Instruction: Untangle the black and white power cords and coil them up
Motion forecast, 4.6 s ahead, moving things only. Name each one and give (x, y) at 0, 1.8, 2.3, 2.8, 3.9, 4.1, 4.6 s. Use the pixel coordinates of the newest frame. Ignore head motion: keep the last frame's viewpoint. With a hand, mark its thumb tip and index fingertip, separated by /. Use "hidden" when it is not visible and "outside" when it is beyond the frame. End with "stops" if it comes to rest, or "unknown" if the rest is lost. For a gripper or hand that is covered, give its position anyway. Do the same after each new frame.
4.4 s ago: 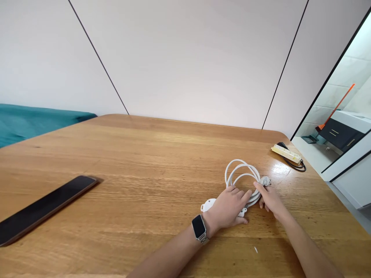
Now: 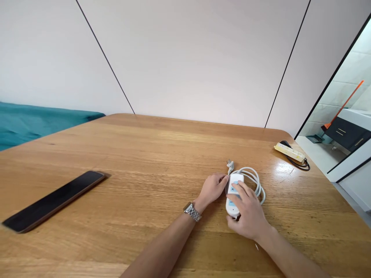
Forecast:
white power strip with white cord: (238, 192) (296, 180) stops
yellowed power strip with black cord: (290, 154) hidden (285, 151) (285, 149) (221, 176) (222, 185) (227, 186)
left hand: (228, 175)/(228, 186) (233, 189)/(234, 189) (233, 190)/(234, 190) (234, 189)/(235, 189) (221, 167)/(217, 164) (220, 170)/(218, 168) (222, 172)/(218, 166)

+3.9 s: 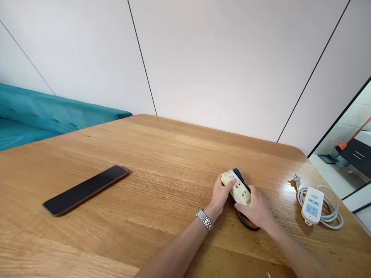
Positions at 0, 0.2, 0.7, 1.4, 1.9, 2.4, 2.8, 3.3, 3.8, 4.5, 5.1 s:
yellowed power strip with black cord: (237, 188) (238, 198) (242, 199) (245, 203) (245, 202) (240, 192) (237, 186) (234, 182) (221, 173) (226, 179) (232, 184)
left hand: (236, 179)/(231, 175) (234, 181)/(232, 178) (235, 184)/(231, 177) (236, 185)/(236, 177) (254, 226)/(256, 196) (249, 205)/(244, 185) (247, 195)/(239, 178) (243, 188)/(234, 175) (229, 174)/(220, 165) (233, 183)/(227, 174) (240, 169)/(246, 167)
right hand: (238, 205)/(245, 191) (245, 193)/(244, 200) (253, 190)/(254, 198) (256, 188)/(258, 197) (256, 190)/(252, 193) (253, 195)/(251, 195) (255, 193)/(254, 194) (244, 202)/(244, 201) (258, 202)/(260, 202) (364, 167)/(362, 172) (262, 173)/(261, 181)

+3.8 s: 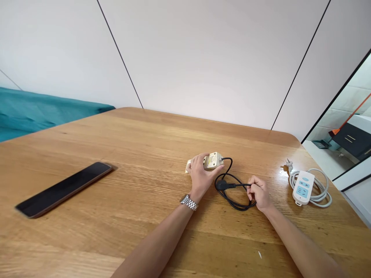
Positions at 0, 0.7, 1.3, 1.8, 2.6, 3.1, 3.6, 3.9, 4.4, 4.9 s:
yellowed power strip with black cord: (209, 163) (211, 168) (211, 173) (211, 174) (221, 185) (229, 185) (224, 181) (231, 163) (246, 159) (250, 157)
left hand: (220, 164)/(210, 156) (224, 172)/(218, 164) (227, 157)/(235, 156) (63, 101)/(90, 121) (252, 146)/(245, 161) (232, 137)/(225, 153) (217, 132)/(209, 151) (203, 126)/(196, 146) (200, 124)/(199, 135) (181, 126)/(182, 133)
right hand: (250, 188)/(251, 189) (353, 146)/(351, 152) (248, 160)/(248, 168) (235, 165)/(240, 174) (235, 178)/(230, 147) (252, 155)/(246, 156) (221, 177)/(222, 176) (239, 159)/(236, 166) (252, 158)/(251, 165) (236, 169)/(230, 165)

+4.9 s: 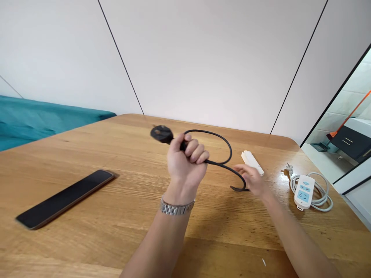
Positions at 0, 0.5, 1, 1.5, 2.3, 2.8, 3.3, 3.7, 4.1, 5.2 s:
yellowed power strip with black cord: (252, 163) (252, 166) (259, 163) (277, 216) (235, 191) (233, 199) (238, 198) stops
left hand: (186, 134)/(188, 141) (132, 127)/(132, 135) (228, 152)/(220, 161) (234, 153)/(227, 160) (198, 140)/(192, 149) (236, 181)/(230, 180) (233, 209)/(230, 203) (245, 212)/(237, 197) (243, 210)/(234, 200) (227, 202)/(234, 183)
right hand: (238, 174)/(232, 171) (230, 188)/(235, 199) (243, 158)/(246, 167) (246, 163)/(230, 156) (237, 204)/(236, 189) (235, 209)/(239, 191) (244, 208)/(245, 188) (245, 207)/(244, 189) (243, 218)/(239, 190) (244, 210)/(243, 192)

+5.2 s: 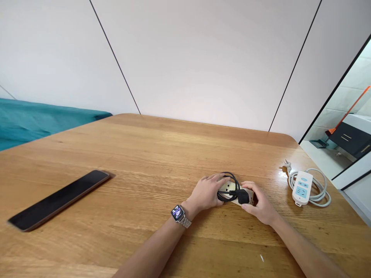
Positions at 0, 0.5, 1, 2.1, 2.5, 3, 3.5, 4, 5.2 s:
white power strip with white cord: (304, 188) (304, 188) (304, 188) (304, 188) (314, 184) (286, 187) (300, 240) hidden (311, 231)
yellowed power strip with black cord: (234, 193) (238, 180) (238, 184) (241, 195) (255, 201) (254, 203) (255, 202) (248, 210) (258, 206)
left hand: (225, 200)/(232, 181) (235, 190)/(234, 179) (236, 187)/(240, 192) (227, 178)/(221, 181) (215, 170)/(220, 174) (237, 150)/(234, 158) (272, 161)/(258, 159) (243, 136)/(242, 145) unknown
right hand: (242, 207)/(241, 189) (259, 186)/(254, 173) (240, 195)/(240, 182) (268, 172)/(268, 170) (289, 168)/(296, 163) (268, 158)/(269, 159) (269, 144)/(270, 136) (242, 172)/(234, 138) (286, 173)/(285, 177)

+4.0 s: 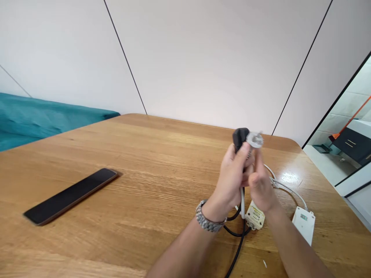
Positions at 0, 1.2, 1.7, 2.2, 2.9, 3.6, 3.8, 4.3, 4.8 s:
white power strip with white cord: hidden (319, 240) (311, 222) (326, 228) (318, 221) (360, 234) hidden hidden (351, 239)
yellowed power strip with black cord: (255, 214) (261, 210) (270, 199) (276, 200) (279, 200) (278, 204) (290, 206) (283, 208) (278, 204)
right hand: (250, 177)/(240, 142) (289, 178)/(288, 182) (298, 166)/(297, 167) (307, 176)/(313, 182) (320, 179)/(326, 191) (317, 187)/(324, 188) (243, 206)/(247, 185) (230, 246)/(210, 249) (305, 190)/(315, 195)

